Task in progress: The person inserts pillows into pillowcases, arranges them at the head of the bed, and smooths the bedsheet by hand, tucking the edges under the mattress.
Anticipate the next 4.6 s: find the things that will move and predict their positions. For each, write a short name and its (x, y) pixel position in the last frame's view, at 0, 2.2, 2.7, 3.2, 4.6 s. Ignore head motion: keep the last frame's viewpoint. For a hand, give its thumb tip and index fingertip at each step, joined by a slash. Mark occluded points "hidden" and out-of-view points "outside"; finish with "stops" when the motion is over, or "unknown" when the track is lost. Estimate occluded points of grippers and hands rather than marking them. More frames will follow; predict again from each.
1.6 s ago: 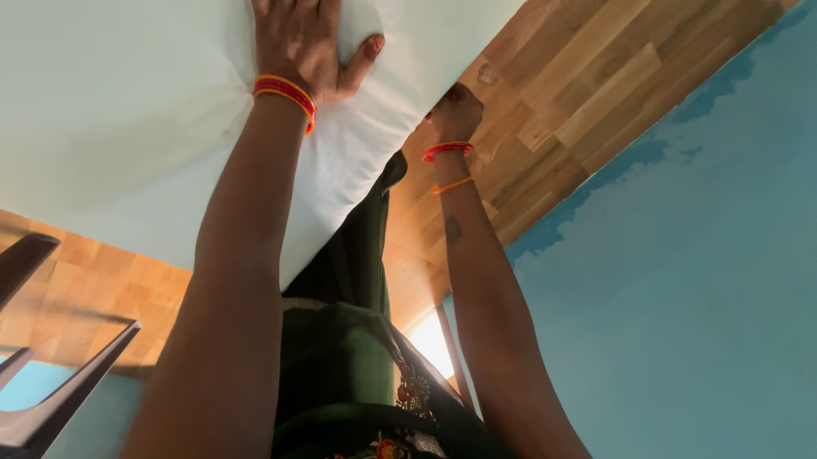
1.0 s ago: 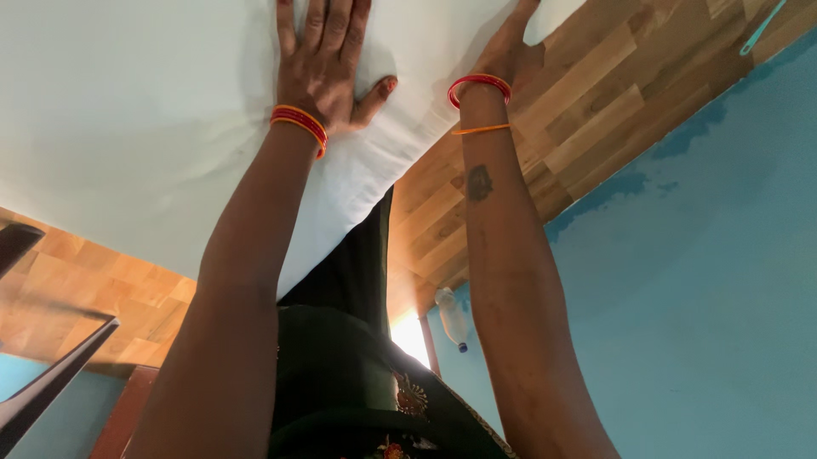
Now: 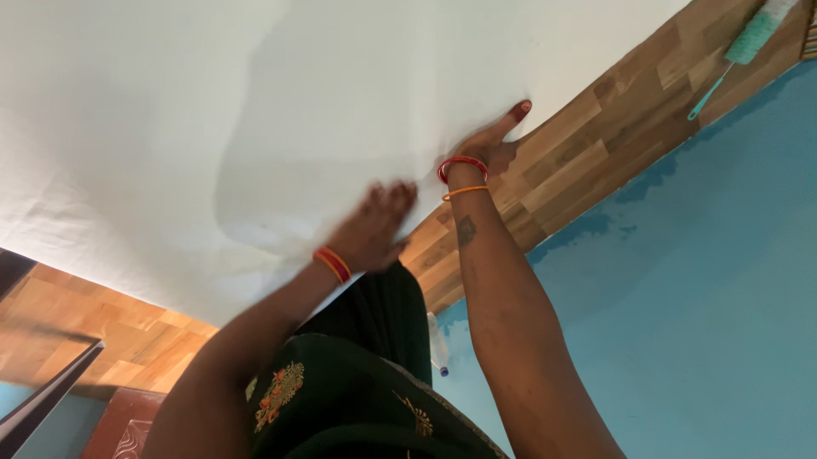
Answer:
white bedsheet: (255, 128) (344, 140) (340, 132) (347, 119) (397, 84)
right hand: (527, 100)/(512, 131) (593, 35)/(583, 31) (625, 6)/(620, 9) outside outside

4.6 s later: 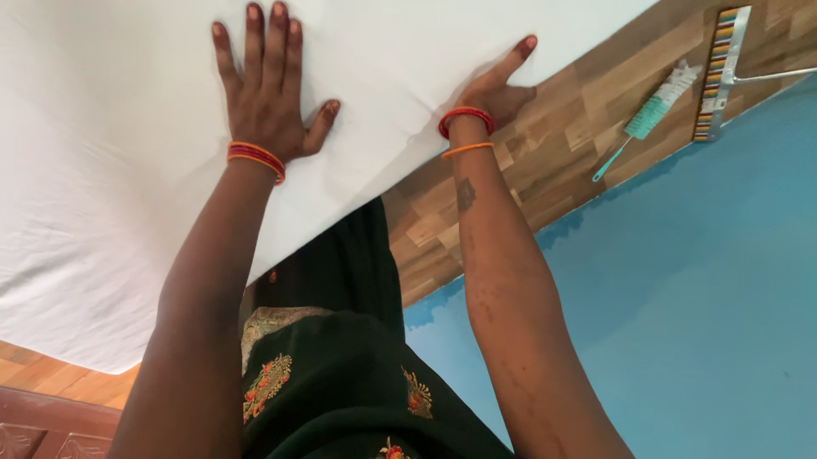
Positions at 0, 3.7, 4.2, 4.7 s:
white bedsheet: (217, 147) (245, 111) (256, 117) (269, 82)
right hand: (530, 39)/(523, 88) (443, 113)/(440, 119) (438, 119)/(432, 127) (633, 4)/(619, 10)

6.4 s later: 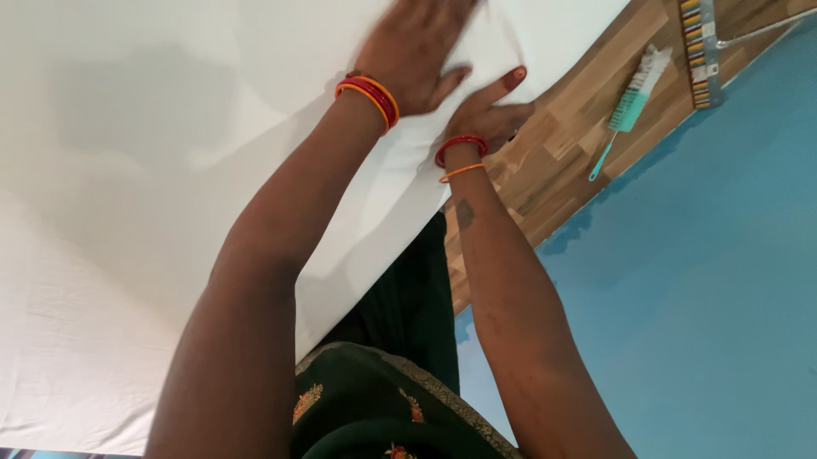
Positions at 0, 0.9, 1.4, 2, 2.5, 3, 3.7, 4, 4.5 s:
white bedsheet: (211, 179) (277, 164) (300, 155) (312, 146) (309, 127) (314, 78) (328, 18) (337, 73) (373, 101)
left hand: (459, 63)/outside (427, 36)/outside (436, 32)/outside (439, 35)/outside (451, 33)/outside (451, 34)/outside outside (586, 65)/outside outside
right hand: (520, 68)/(525, 98) (587, 2)/(570, 20) (593, 5)/(569, 29) (501, 96)/(483, 102) unknown

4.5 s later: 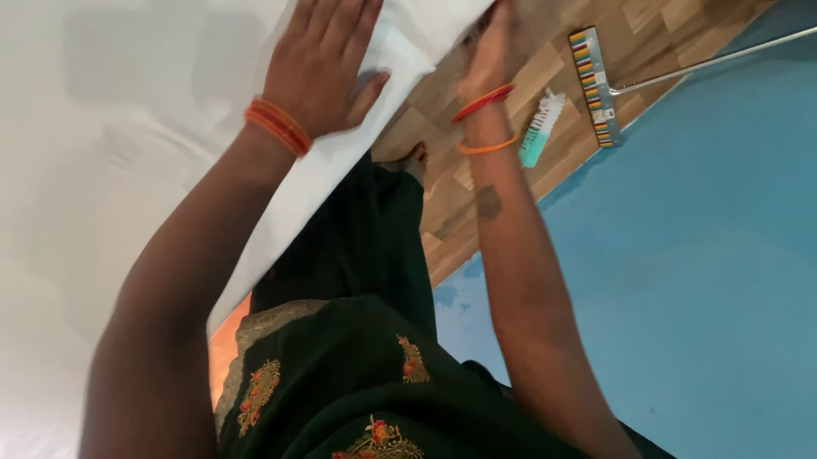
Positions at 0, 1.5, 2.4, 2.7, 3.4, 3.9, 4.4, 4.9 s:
white bedsheet: (160, 179) (202, 145) (186, 181) (192, 190) (205, 190) (199, 200) stops
left hand: (381, 75)/(371, 3) (391, 40)/outside unknown
right hand: outside/(493, 5) (452, 68)/(442, 29) (397, 143)/(386, 95) (415, 136)/(386, 89) (400, 125)/(380, 86) (404, 133)/(381, 93) (378, 163)/(359, 128) (416, 138)/(405, 81)

